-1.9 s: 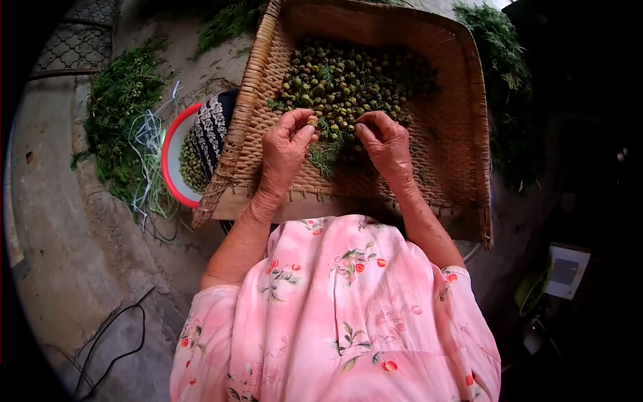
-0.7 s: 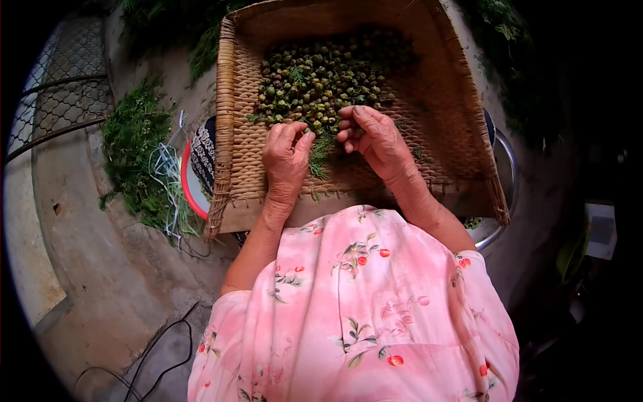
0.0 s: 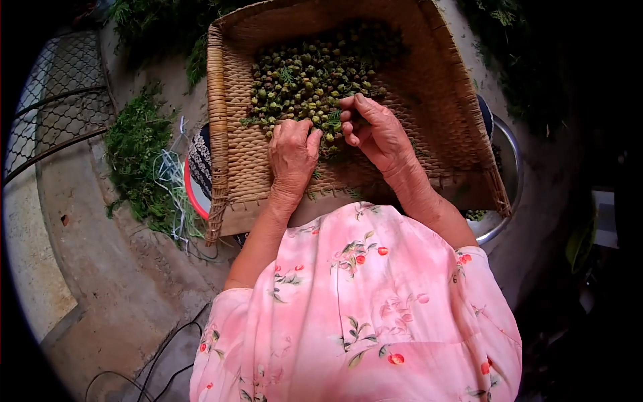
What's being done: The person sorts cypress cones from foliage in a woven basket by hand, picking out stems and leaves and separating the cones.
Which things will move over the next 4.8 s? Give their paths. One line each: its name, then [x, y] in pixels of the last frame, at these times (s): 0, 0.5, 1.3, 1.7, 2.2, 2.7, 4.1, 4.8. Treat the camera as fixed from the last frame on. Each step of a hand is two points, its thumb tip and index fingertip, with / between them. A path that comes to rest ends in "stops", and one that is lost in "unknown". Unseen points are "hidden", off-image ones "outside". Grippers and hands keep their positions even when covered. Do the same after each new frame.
handful of green cypress cones: [357, 121] [350, 129] [368, 115] [359, 121] [373, 115] [369, 118] [407, 114] [386, 121]
left hand: [318, 133]/[309, 125] [336, 131]/[335, 116] [319, 127]/[315, 117] [318, 124]/[316, 115] [323, 138]/[323, 130] [312, 158]/[315, 147] [361, 131]/[357, 125] [377, 121]/[378, 112]
right hand: [362, 93]/[344, 102] [352, 100]/[332, 113] [368, 90]/[357, 92] [361, 94]/[346, 100] [375, 86]/[359, 93] [369, 93]/[356, 97] [410, 88]/[397, 88] [395, 92]/[374, 103]

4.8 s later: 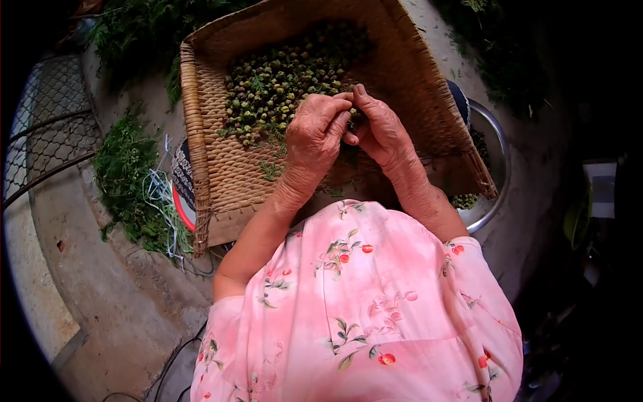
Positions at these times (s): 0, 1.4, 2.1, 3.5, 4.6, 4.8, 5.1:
handful of green cypress cones: [356, 116] [374, 104] [380, 102] [368, 110] [375, 100] [382, 100] [381, 102]
left hand: [345, 116]/[345, 107] [316, 112]/[316, 102] [319, 147]/[328, 138] [337, 112]/[331, 108] [364, 91]/[368, 79] [335, 81]/[333, 74] [346, 93]/[340, 87]
right hand: [361, 86]/[342, 100] [382, 77]/[363, 86] [386, 77]/[370, 81] [372, 84]/[357, 91] [396, 76]/[372, 80] [399, 75]/[378, 80] [392, 77]/[377, 80]

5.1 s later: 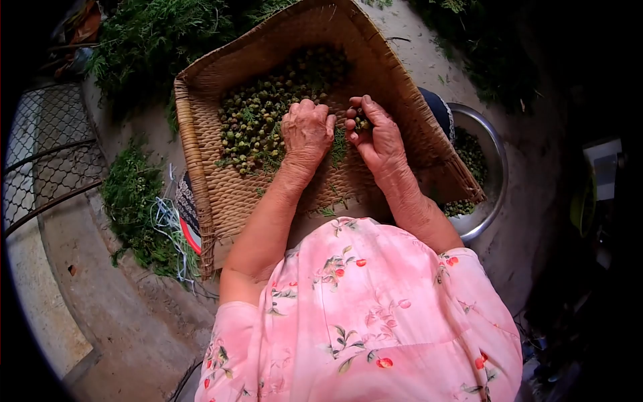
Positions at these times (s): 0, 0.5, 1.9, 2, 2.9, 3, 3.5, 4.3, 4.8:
left hand: [330, 117]/[324, 112] [323, 109]/[322, 105] [311, 104]/[314, 96] [313, 104]/[317, 96] [319, 102]/[317, 93] [310, 95]/[310, 92] [330, 100]/[323, 94] [331, 91]/[331, 86] [300, 95]/[297, 98]

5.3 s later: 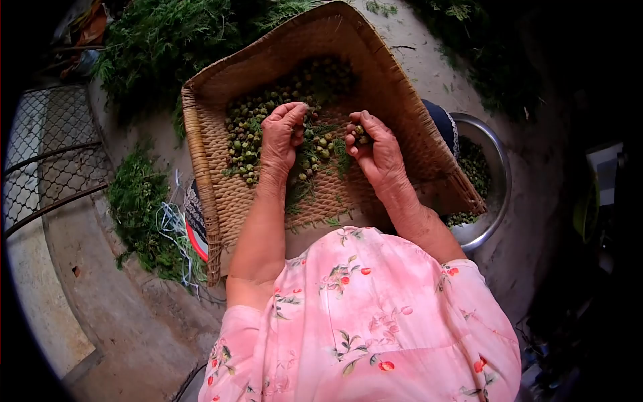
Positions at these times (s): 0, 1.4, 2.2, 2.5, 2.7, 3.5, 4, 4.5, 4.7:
handful of green cypress cones: hidden [358, 137] [354, 135] [353, 135] [397, 145] [505, 181] hidden hidden hidden
left hand: [300, 108]/[304, 111] [316, 116]/[311, 117] [379, 136]/[376, 128] [400, 161]/[399, 145] [379, 160]/[371, 139] [330, 155]/[316, 138] [314, 152]/[302, 132] [320, 168]/[318, 158] [317, 163]/[316, 153]

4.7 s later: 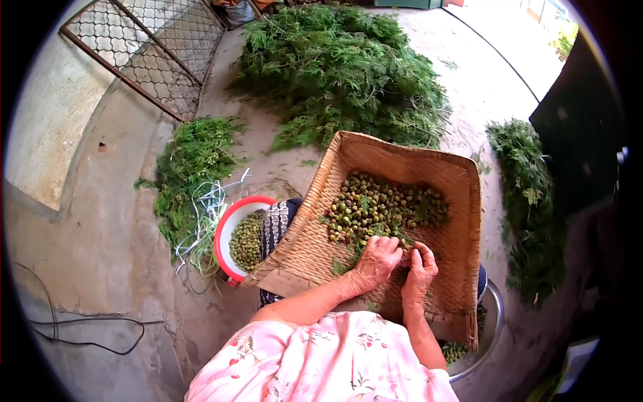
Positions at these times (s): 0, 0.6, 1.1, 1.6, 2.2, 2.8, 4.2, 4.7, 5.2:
left hand: [393, 260]/[397, 253] [393, 248]/[393, 247] [393, 245]/[391, 245] [406, 252]/[411, 245] [411, 254]/[414, 246] [421, 256]/[432, 243] [403, 229]/[403, 224] [413, 243]/[412, 237] [396, 240]/[405, 236]
right hand: [415, 250]/[415, 243] [414, 250]/[414, 244] [415, 250]/[414, 243] [429, 245]/[411, 244] [438, 247]/[433, 244] [440, 249]/[424, 242] [431, 246]/[423, 244] stops

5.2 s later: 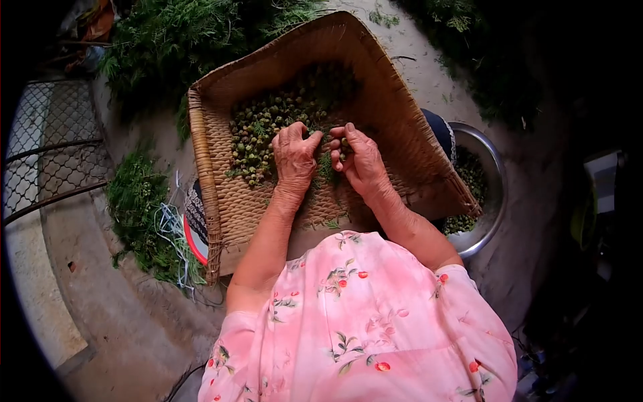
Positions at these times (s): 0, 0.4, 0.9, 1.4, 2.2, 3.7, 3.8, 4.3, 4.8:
left hand: [311, 144]/[318, 133] [313, 141]/[314, 130] [304, 139]/[307, 130] [317, 144]/[316, 132] [304, 147]/[300, 144] [308, 148]/[305, 142] [311, 148]/[308, 135] [308, 152]/[307, 143] [320, 144]/[318, 136]
right hand: [352, 124]/[335, 132] [352, 123]/[333, 131] [354, 121]/[335, 131] [355, 120]/[335, 131] [349, 125]/[334, 133] [340, 129]/[328, 134] [340, 129]/[327, 134] [349, 124]/[334, 134] [348, 124]/[329, 137]

